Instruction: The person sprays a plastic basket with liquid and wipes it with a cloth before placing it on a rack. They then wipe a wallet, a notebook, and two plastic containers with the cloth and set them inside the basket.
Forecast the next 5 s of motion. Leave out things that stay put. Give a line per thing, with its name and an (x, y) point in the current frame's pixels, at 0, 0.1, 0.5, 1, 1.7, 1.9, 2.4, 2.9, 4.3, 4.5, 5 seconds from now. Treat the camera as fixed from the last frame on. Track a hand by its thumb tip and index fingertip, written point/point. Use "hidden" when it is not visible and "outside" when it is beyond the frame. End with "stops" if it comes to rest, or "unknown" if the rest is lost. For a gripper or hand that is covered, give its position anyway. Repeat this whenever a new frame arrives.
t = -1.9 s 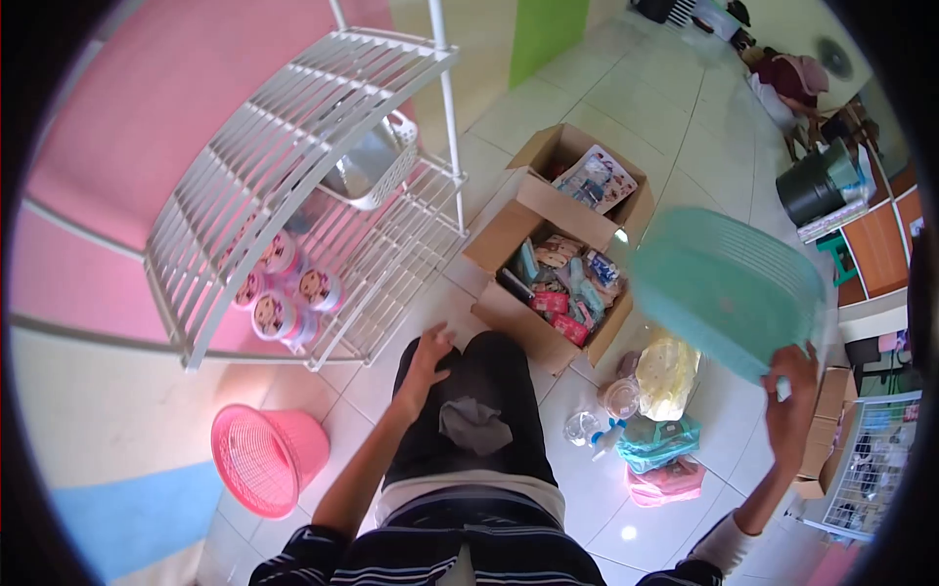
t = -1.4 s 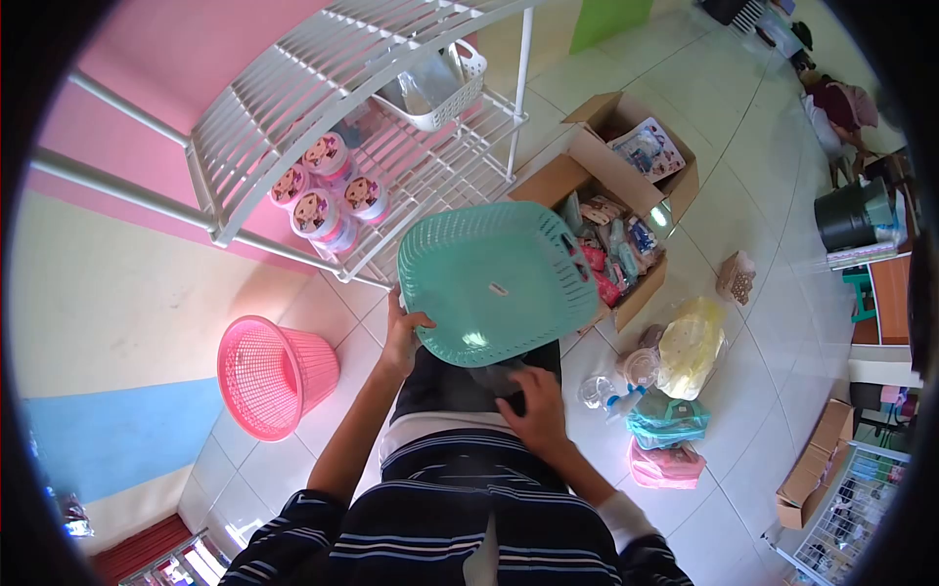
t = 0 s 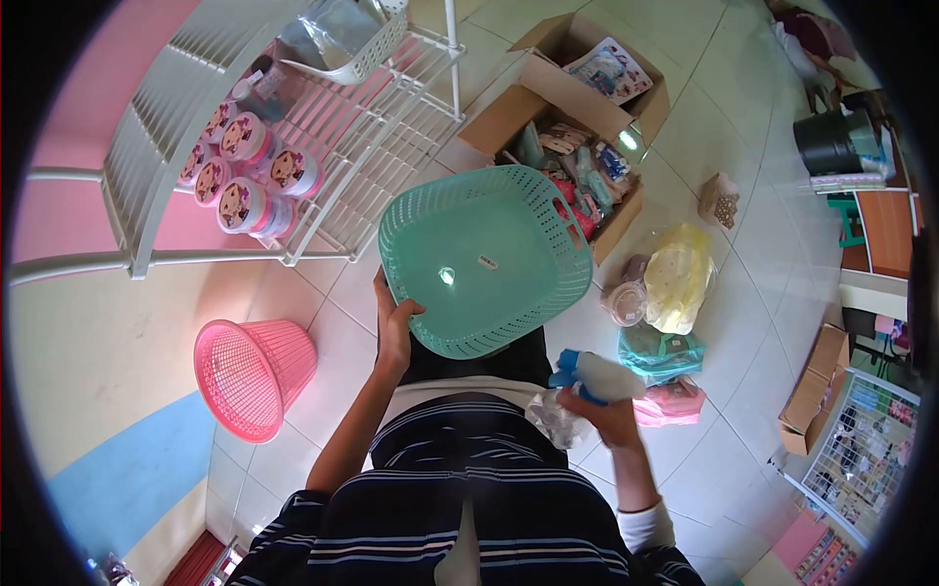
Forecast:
teal perforated plastic basket: (486, 261) (487, 262) (491, 262) (496, 262) (497, 263) (496, 264) (492, 264) (301, 394) (188, 459) (252, 447) (426, 271)
clear spray bottle with blue and white nozzle: (578, 398) (581, 417) (588, 394) (604, 354) (578, 385) (593, 374) (608, 352) (610, 354) (599, 356) (615, 364) (610, 367)
left hand: (416, 307)/(394, 263) (417, 309)/(393, 263) (428, 310)/(395, 255) (437, 317)/(404, 253) (437, 315)/(401, 251) (436, 315)/(401, 251) (425, 315)/(394, 251) (222, 478)/(187, 427) (177, 534)/(146, 515) (175, 509)/(137, 479) (309, 317)/(286, 243)
right hand: (558, 407)/(562, 364) (577, 456)/(558, 401) (561, 398)/(549, 370) (596, 339)/(590, 317) (563, 388)/(553, 373) (581, 369)/(565, 311) (603, 334)/(600, 311) (611, 327)/(606, 306) (612, 341)/(649, 330) (614, 355)/(642, 355) (569, 408)/(572, 403)

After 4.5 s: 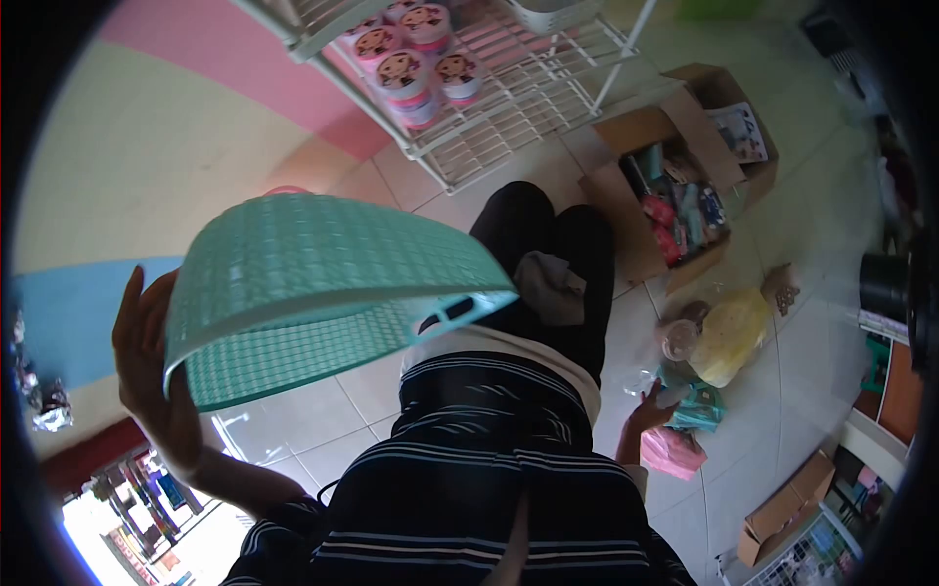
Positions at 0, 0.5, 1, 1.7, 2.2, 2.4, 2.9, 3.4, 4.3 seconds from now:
teal perforated plastic basket: (326, 293) (585, 204) (596, 208) (598, 252) (592, 245) (595, 243) (599, 233) (624, 265) (606, 246)
grey cloth: (550, 286) hidden hidden (528, 259) (526, 219) (528, 240) (546, 285) (584, 303) (618, 257)
left hand: (177, 329)/(147, 270) (452, 193)/(470, 114) (479, 220)/(478, 165) (497, 270)/(499, 208) (519, 230)/(504, 206) (513, 225)/(495, 205) (516, 233)/(498, 211) (530, 291)/(525, 237) (517, 293)/(523, 244)
right hand: (656, 379)/(678, 390) (594, 414)/(595, 412) (558, 346)/(562, 331) (520, 296)/(513, 266) (505, 249)/(518, 215) (503, 268)/(504, 233) (547, 324)/(529, 306) (553, 337)/(553, 306) (545, 272)/(574, 245)

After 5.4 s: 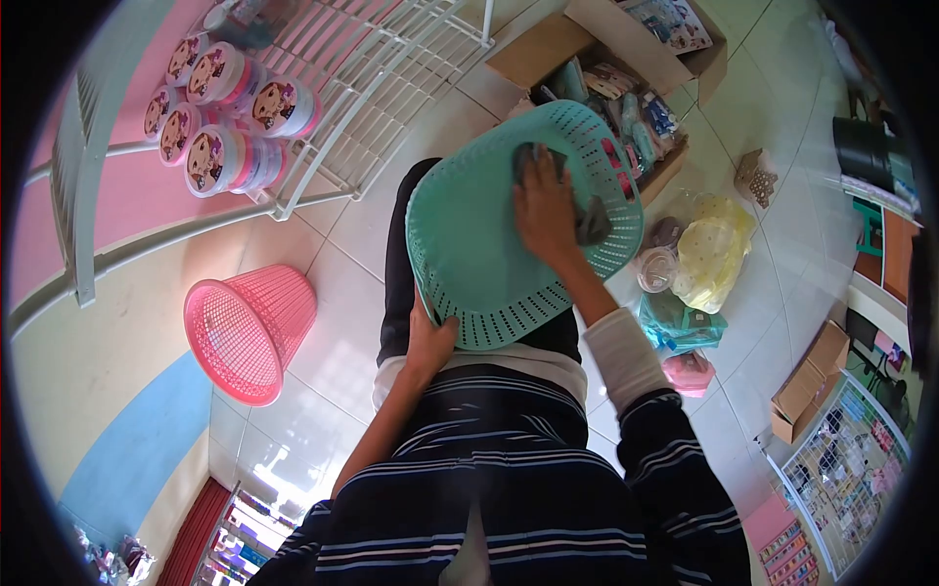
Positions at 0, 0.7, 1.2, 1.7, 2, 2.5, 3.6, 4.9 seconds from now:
teal perforated plastic basket: (522, 224) (522, 251) (519, 253) (521, 252) (519, 251) (524, 248) (507, 255) (504, 252)
grey cloth: (562, 195) (580, 285) (587, 283) (589, 283) (594, 233) (576, 193) (515, 312) (544, 319)
left hand: (447, 318)/(425, 265) (442, 316)/(431, 270) (441, 316)/(433, 276) (440, 313)/(433, 275) (439, 314)/(434, 274) (438, 311)/(433, 275) (400, 273)/(397, 227) (398, 273)/(397, 227)
right hand: (516, 190)/(529, 155) (576, 286)/(561, 261) (564, 289)/(535, 263) (570, 283)/(545, 264) (606, 220)/(605, 192) (576, 204)/(574, 191) (494, 335)/(464, 311) (533, 343)/(509, 332)

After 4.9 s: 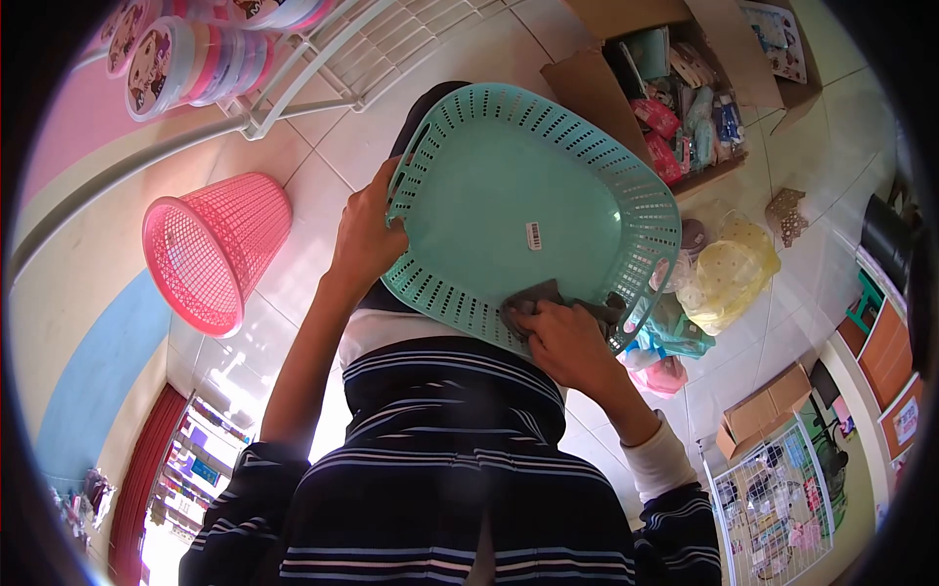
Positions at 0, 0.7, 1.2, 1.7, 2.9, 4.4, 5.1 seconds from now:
teal perforated plastic basket: (531, 224) (529, 225) (531, 223) (536, 221) (619, 245) (515, 238) (516, 234)
grey cloth: (555, 311) (618, 258) (557, 162) (544, 165) (717, 356) (499, 256) (573, 214)
left hand: (396, 221)/(406, 162) (395, 220)/(407, 162) (393, 218)/(411, 156) (393, 215)/(407, 155) (416, 257)/(375, 228) (408, 259)/(422, 260) (406, 255)/(419, 256)
right hand: (536, 335)/(512, 314) (592, 278)/(599, 254) (518, 170)/(500, 139) (488, 172)/(497, 138) (691, 402)/(710, 390) (484, 289)/(480, 237) (567, 233)/(575, 191)

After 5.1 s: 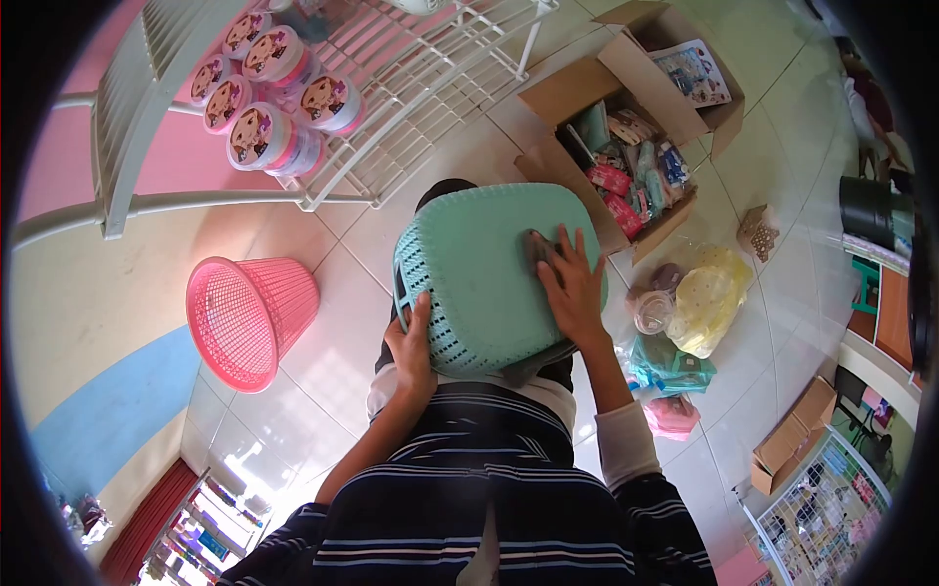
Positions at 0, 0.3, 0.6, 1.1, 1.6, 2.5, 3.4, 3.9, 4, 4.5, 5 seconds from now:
teal perforated plastic basket: (500, 278) (505, 276) (506, 273) (498, 272) (499, 271) (532, 316) (539, 303) (552, 302) (560, 299) (551, 281) (553, 297)
grey cloth: (543, 259) (474, 260) (497, 225) (568, 323) (545, 312) hidden (590, 237) (610, 160) (612, 154) (588, 268) (590, 168)
left hand: (420, 297)/(430, 303) (416, 298)/(429, 304) (426, 293)/(437, 299) (418, 293)/(432, 299) (401, 296)/(411, 300) (432, 392)/(451, 338) (506, 369)/(512, 313) (540, 392)/(553, 259) (591, 374)/(590, 219) (483, 408)/(509, 343) (488, 438)/(518, 418)
right hand: (539, 274)/(542, 244) (473, 286)/(483, 240) (489, 248)/(497, 212) (568, 250)/(584, 225) (543, 288)/(556, 252) (643, 270)/(639, 245) (577, 261)/(568, 229) (618, 172)/(589, 169) (628, 167)/(589, 148) (579, 294)/(563, 245) (603, 165)/(582, 145)

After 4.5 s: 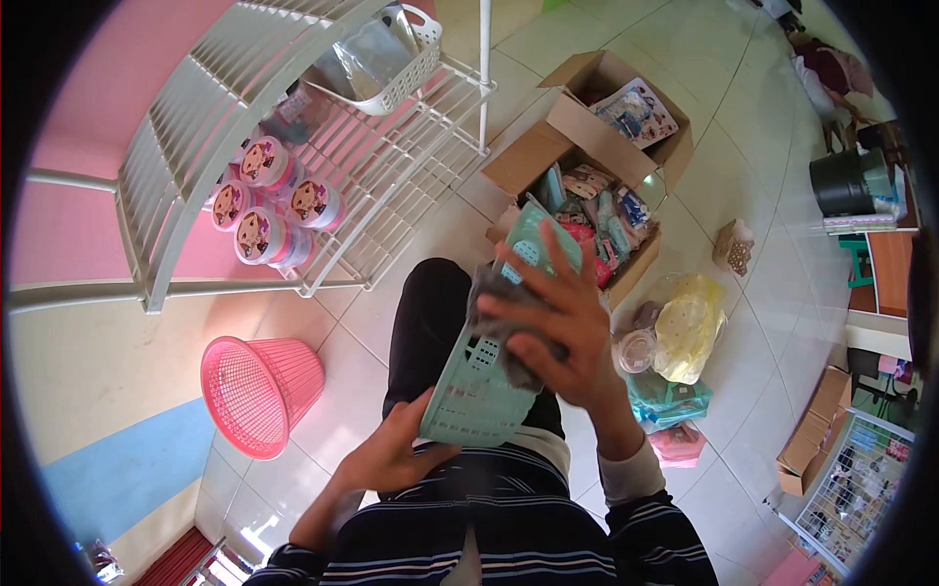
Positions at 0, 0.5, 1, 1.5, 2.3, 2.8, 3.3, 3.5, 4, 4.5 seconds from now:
teal perforated plastic basket: (496, 337) (499, 349) (510, 383) (517, 332) (489, 380) (494, 377) (497, 373) (485, 369) (451, 374) (435, 386)
grey cloth: (509, 322) (517, 239) (518, 271) (519, 318) (514, 352) (531, 321) (537, 297) (509, 315) (476, 288) (479, 312)
left hand: (454, 446)/(466, 390) (465, 474)/(488, 454) (430, 466)/(493, 340) (518, 407)/(518, 334) (507, 394)/(514, 343) (518, 394)/(524, 353) (513, 397)/(523, 361) (492, 401)/(503, 360) (399, 419)/(412, 383) (328, 424)/(331, 415)
right hand: (505, 343)/(487, 307) (526, 235)/(508, 221) (526, 278)/(496, 273) (537, 376)/(517, 338) (517, 385)/(503, 358) (522, 363)/(520, 332) (528, 329)/(523, 301) (516, 348)/(500, 324) (488, 316)/(467, 299) (490, 336)/(476, 313)

